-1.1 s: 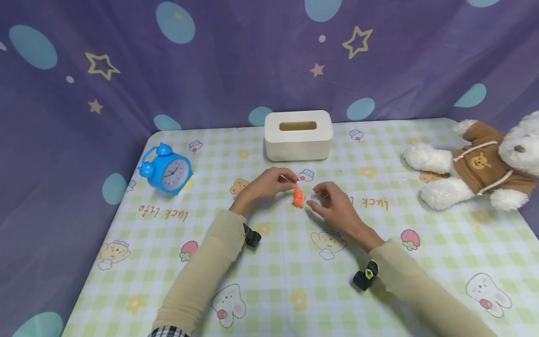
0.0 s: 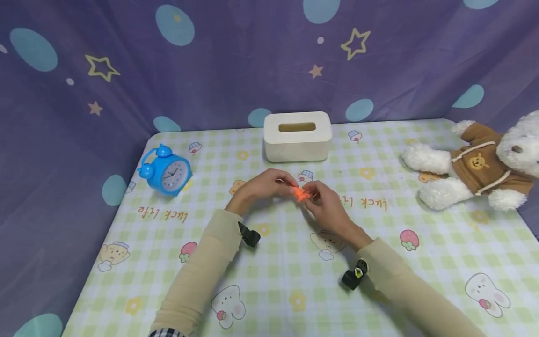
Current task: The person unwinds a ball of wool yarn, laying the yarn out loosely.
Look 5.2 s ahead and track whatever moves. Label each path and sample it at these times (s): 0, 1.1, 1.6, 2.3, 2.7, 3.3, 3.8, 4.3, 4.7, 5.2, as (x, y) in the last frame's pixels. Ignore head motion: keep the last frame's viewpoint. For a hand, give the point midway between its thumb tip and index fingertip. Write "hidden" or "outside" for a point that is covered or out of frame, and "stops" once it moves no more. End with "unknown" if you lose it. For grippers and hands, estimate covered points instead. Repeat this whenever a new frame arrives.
small orange ball of yarn: (301, 194) (296, 182) (291, 176) (275, 173) (264, 169) (256, 166) (254, 165) (261, 166) (271, 171) (276, 173)
left hand: (290, 189) (282, 179) (274, 174) (259, 170) (250, 168) (241, 166) (238, 163) (245, 166) (255, 170) (259, 171)
right hand: (297, 195) (300, 181) (309, 175) (330, 166) (348, 163) (371, 162) (384, 162) (372, 175) (363, 181) (362, 171)

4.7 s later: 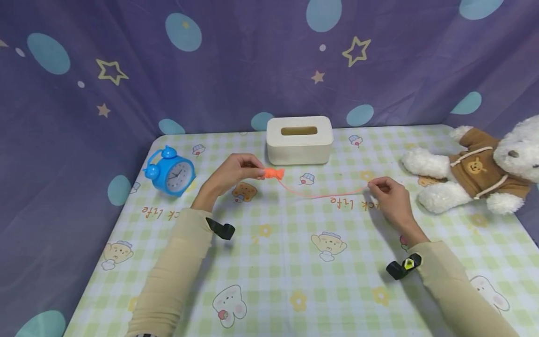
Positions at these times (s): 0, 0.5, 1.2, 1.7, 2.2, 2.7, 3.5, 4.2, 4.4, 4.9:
left hand: (258, 172) (262, 172) (264, 172) (265, 170) (263, 171) (261, 170) (263, 172) (268, 178) (267, 178) (263, 174)
right hand: (363, 183) (362, 174) (299, 177) (280, 187) (292, 175) (305, 175) (307, 172) (306, 172) (305, 172) (311, 169)

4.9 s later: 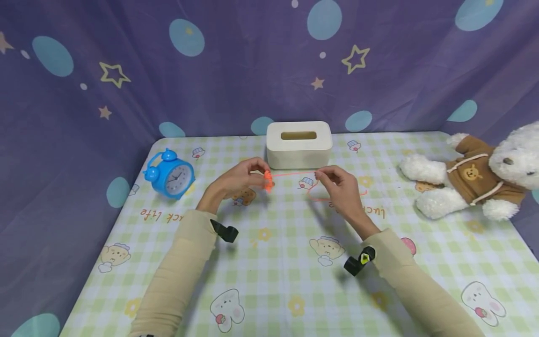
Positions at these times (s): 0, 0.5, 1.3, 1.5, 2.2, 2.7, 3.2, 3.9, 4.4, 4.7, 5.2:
small orange ball of yarn: (269, 181) (266, 175) (260, 176) (258, 175) (254, 174) (260, 172) (266, 171) stops
left hand: (263, 177) (260, 176) (252, 176) (250, 175) (246, 173) (250, 171) (256, 171) stops
right hand: (310, 172) (323, 170) (356, 170) (367, 170) (382, 172) (369, 180) (365, 180) (317, 171) (284, 178) (270, 184) (272, 183)

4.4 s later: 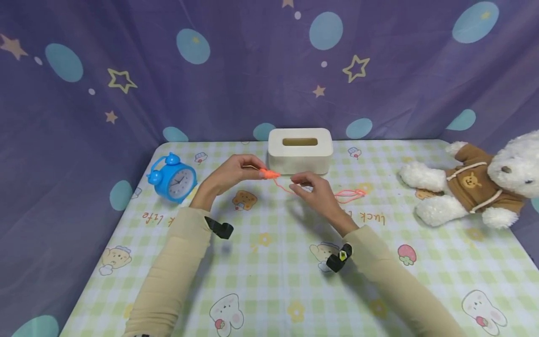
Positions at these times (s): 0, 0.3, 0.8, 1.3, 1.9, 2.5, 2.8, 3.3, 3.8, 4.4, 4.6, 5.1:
right hand: (285, 182) (272, 188) (273, 188) (293, 180) (320, 175) (347, 173) (358, 173) (376, 171) (388, 171) (382, 181) (376, 185) (362, 180)

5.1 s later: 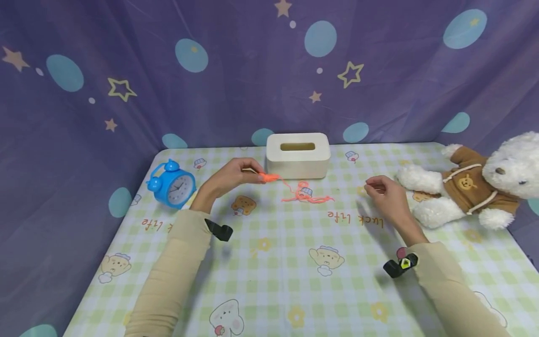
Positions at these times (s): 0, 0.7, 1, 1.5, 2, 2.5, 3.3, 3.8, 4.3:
right hand: (359, 183) (304, 176) (284, 179) (274, 184) (285, 192) (318, 180) (352, 171) (371, 169) (387, 170)

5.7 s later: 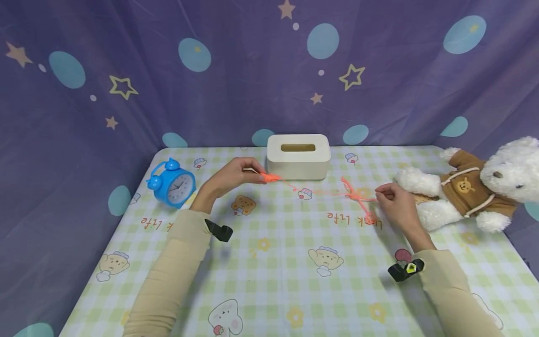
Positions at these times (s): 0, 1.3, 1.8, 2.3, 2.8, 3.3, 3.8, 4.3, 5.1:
right hand: (371, 191) (276, 184) (288, 189) (313, 184) (338, 178) (360, 174) (380, 175) (392, 176) (367, 197)

